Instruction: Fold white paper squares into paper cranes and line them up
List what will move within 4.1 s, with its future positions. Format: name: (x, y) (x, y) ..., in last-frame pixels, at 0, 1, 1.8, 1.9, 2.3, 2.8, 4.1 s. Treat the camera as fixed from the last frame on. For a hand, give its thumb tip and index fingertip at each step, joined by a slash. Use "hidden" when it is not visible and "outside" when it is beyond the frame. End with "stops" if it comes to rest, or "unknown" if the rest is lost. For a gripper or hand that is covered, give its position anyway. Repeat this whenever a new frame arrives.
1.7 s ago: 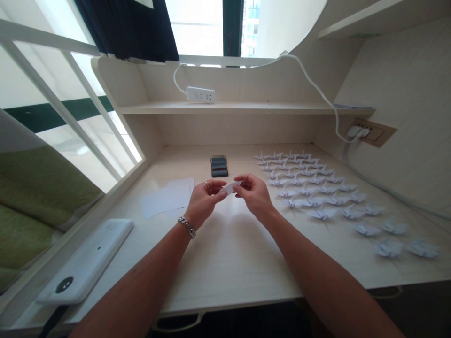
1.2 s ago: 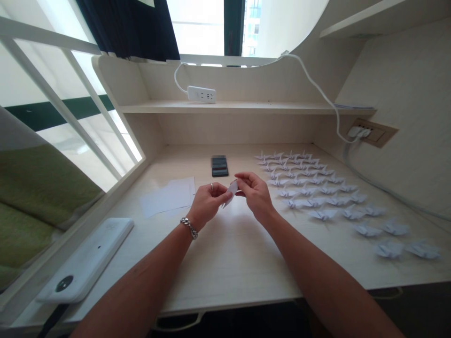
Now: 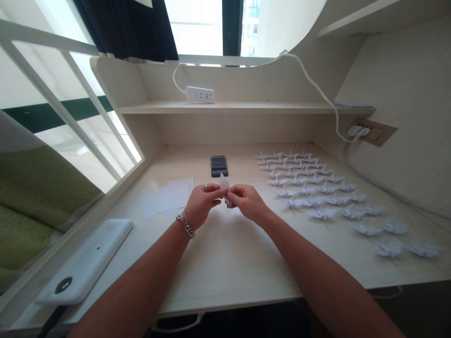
partly folded white paper crane: (225, 187) (220, 196) (221, 191) (225, 185) (226, 184) (228, 187) (228, 189)
left hand: (230, 189)/(227, 192) (214, 177)/(211, 185) (210, 174)/(209, 181) (220, 180)/(216, 183) (228, 188)/(223, 187) (231, 192)/(227, 187) (228, 192)/(227, 190)
right hand: (222, 194)/(226, 200) (220, 202)/(225, 206) (220, 198)/(224, 202) (223, 191)/(226, 196) (226, 188)/(227, 189) (227, 191)/(229, 187) (227, 193)/(230, 190)

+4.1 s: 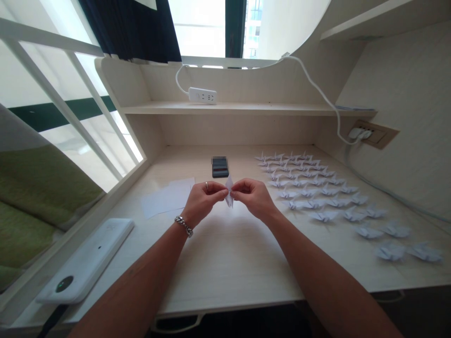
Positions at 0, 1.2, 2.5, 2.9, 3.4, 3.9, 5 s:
left hand: (230, 193)/(228, 190) (231, 193)/(226, 190) (232, 191)/(222, 187) (232, 192)/(223, 183) (234, 192)/(229, 187) stops
right hand: (229, 194)/(232, 190) (226, 194)/(236, 193) (231, 186)/(237, 182) (230, 189)/(236, 181) (231, 189)/(236, 184) (229, 189)/(228, 184) (229, 193)/(230, 189)

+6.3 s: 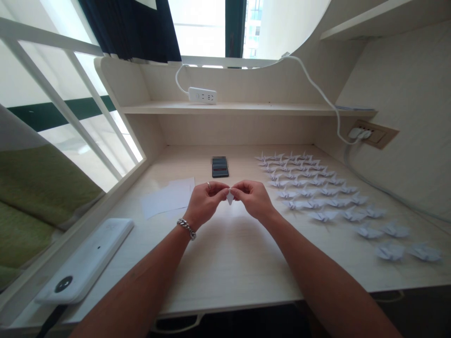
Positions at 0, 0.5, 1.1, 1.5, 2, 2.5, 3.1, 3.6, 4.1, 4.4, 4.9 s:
partly folded white paper crane: (230, 196) (228, 195) (228, 192) (228, 191) (227, 187) (226, 183) (229, 182) (227, 182) (231, 187) stops
right hand: (229, 191)/(230, 192) (228, 190)/(230, 191) (229, 188)/(230, 190) (230, 188)/(231, 191) (229, 188)/(228, 187) (227, 191)/(226, 184) (226, 189)/(226, 186) (229, 186)/(227, 182) (230, 188)/(239, 185) (232, 188)/(241, 181) (238, 182)/(241, 181)

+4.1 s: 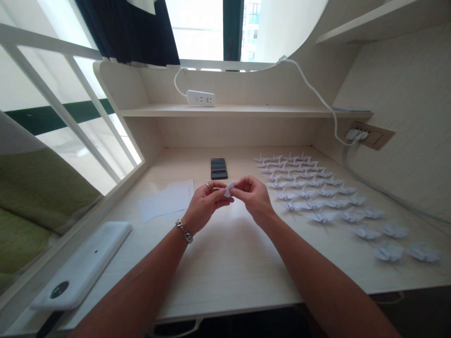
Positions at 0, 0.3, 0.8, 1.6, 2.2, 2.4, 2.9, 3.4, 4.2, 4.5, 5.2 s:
right hand: (229, 190)/(238, 187) (230, 191)/(239, 184) (236, 185)/(240, 183) (228, 187)/(231, 187) (228, 188)/(233, 186) (227, 188)/(229, 186) (224, 193)/(227, 188) (227, 188)/(231, 189) (227, 188)/(230, 187) (228, 187)/(230, 185) (229, 190)/(234, 183)

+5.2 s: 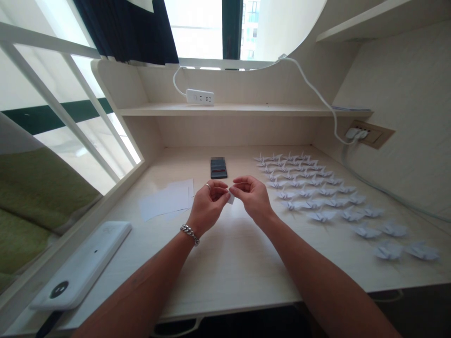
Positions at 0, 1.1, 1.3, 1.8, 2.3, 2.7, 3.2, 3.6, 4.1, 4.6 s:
partly folded white paper crane: (230, 196) (224, 192) (222, 193) (224, 194) (224, 192) (221, 189) (224, 190) (225, 192) (226, 193) (226, 199)
left hand: (233, 194)/(227, 188) (227, 186)/(224, 188) (226, 187)/(222, 190) (228, 188)/(223, 192) (228, 188)/(225, 194) (223, 183)/(222, 191) (226, 187)/(224, 185) (228, 191)/(224, 189) (230, 190)/(223, 190) (233, 193)/(227, 193)
right hand: (229, 189)/(234, 182) (223, 194)/(225, 197) (220, 196)/(223, 199) (220, 196)/(224, 202) (224, 193)/(225, 201) (225, 190)/(225, 194) (225, 192)/(228, 189) (227, 191)/(231, 185) (227, 193)/(230, 185) (230, 199)/(231, 199)

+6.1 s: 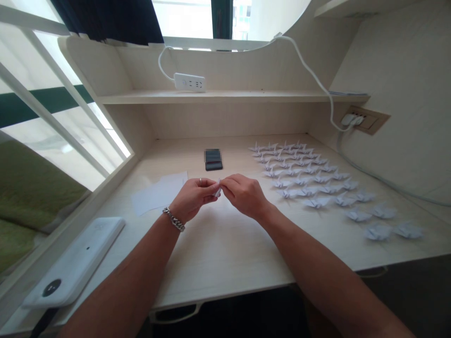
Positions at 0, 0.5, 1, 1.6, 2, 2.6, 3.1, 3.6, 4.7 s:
partly folded white paper crane: (218, 190) (221, 186) (219, 179) (218, 179) (219, 180) stops
left hand: (225, 186)/(219, 191) (226, 182)/(224, 184) (222, 178)/(220, 177) (223, 176)/(220, 177) (224, 177)/(220, 179) (224, 177)/(222, 182) (227, 179)/(223, 178) (228, 179)/(221, 176) (225, 180)/(217, 177)
right hand: (225, 186)/(221, 190) (226, 183)/(219, 187) (223, 179)/(221, 179) (225, 179)/(220, 180) (225, 179)/(225, 179) (224, 180)/(229, 180) (224, 178)/(223, 182) (225, 178)/(224, 182) (225, 178)/(226, 186)

